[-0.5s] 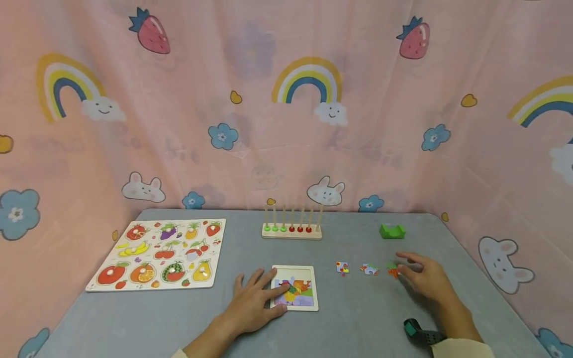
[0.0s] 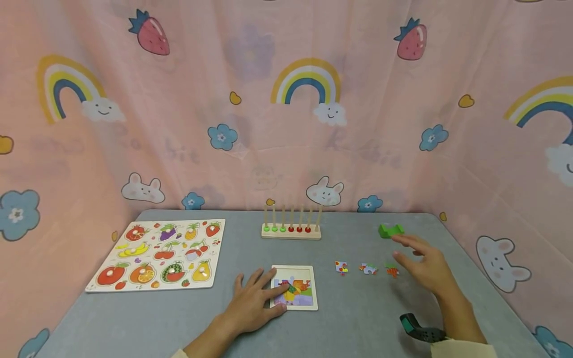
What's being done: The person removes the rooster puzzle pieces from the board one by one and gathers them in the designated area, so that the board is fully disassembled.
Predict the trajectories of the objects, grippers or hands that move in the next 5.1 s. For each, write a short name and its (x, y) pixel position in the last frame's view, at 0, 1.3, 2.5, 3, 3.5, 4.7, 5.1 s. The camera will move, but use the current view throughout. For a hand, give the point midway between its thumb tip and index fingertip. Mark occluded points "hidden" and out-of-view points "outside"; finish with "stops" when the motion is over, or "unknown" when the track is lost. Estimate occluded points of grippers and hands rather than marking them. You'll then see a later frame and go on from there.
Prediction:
right hand: (398, 244) (342, 247) (303, 257) (294, 270) (292, 277) stops

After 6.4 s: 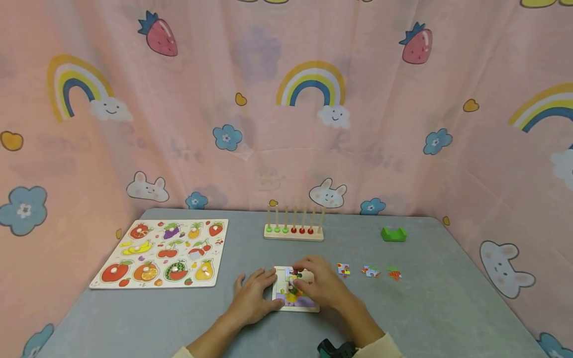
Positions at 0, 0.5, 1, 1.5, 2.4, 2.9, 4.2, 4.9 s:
purple and green puzzle piece (rooster tail): (295, 274) (315, 267) (340, 268) (349, 271) (348, 287) (347, 289) hidden (352, 292)
right hand: (301, 274) (323, 267) (346, 267) (355, 271) (355, 286) (354, 285) (309, 268) (301, 272)

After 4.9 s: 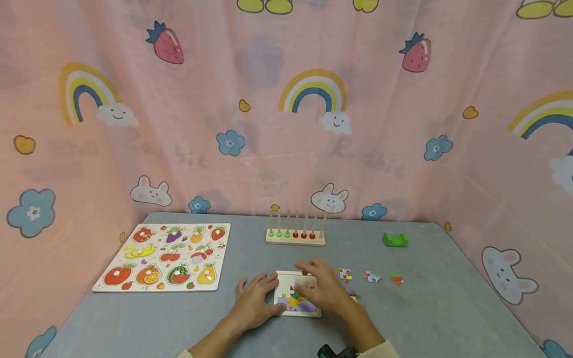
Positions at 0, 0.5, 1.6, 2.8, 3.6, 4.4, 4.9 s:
green, yellow and blue puzzle piece (rooster body): (294, 292) (294, 292) (296, 291) (302, 276) (315, 273) (343, 274) (362, 274)
right hand: (303, 276) (302, 283) (306, 284) (311, 272) (323, 270) (350, 269) (368, 270)

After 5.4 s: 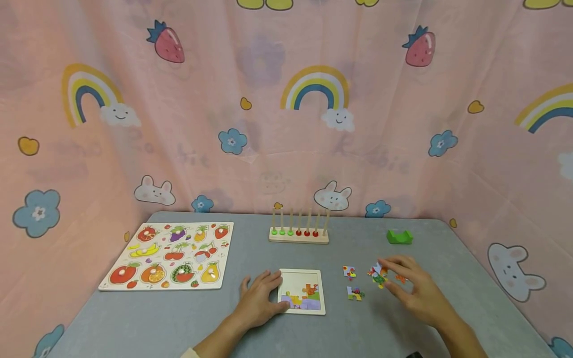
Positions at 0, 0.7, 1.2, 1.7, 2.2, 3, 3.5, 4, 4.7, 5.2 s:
green, yellow and blue puzzle piece (rooster body): (379, 275) (387, 285) (385, 291) (385, 294) stops
right hand: (387, 271) (393, 279) (392, 284) (390, 288) (390, 290) (383, 271) (354, 263) (333, 266) (318, 277) (315, 285)

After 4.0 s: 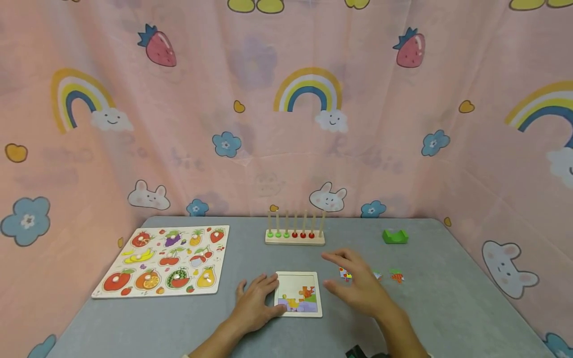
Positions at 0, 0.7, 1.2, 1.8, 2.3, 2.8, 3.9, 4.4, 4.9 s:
orange puzzle piece (rooster chest): (307, 291) (307, 291) (307, 291) (307, 292) (308, 291) (309, 287) (350, 272) (377, 271) (400, 277)
right hand: (329, 267) (315, 278) (312, 287) (313, 291) (315, 290) (318, 282) (359, 270) (387, 269) (407, 275)

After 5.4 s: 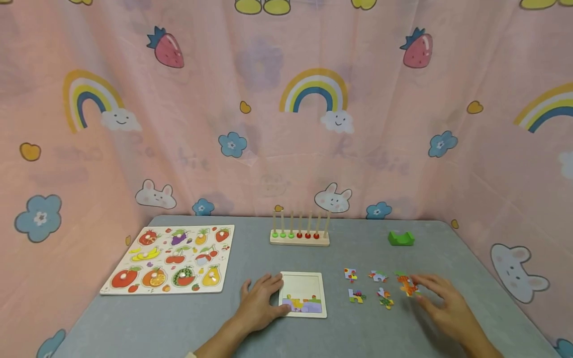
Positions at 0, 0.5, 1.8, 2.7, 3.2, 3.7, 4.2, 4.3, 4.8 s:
orange puzzle piece (rooster chest): (408, 285) (407, 294) (407, 299) stops
right hand: (417, 284) (416, 290) (419, 280) (385, 268) (357, 264) (328, 267) (307, 274) (304, 276) (299, 289)

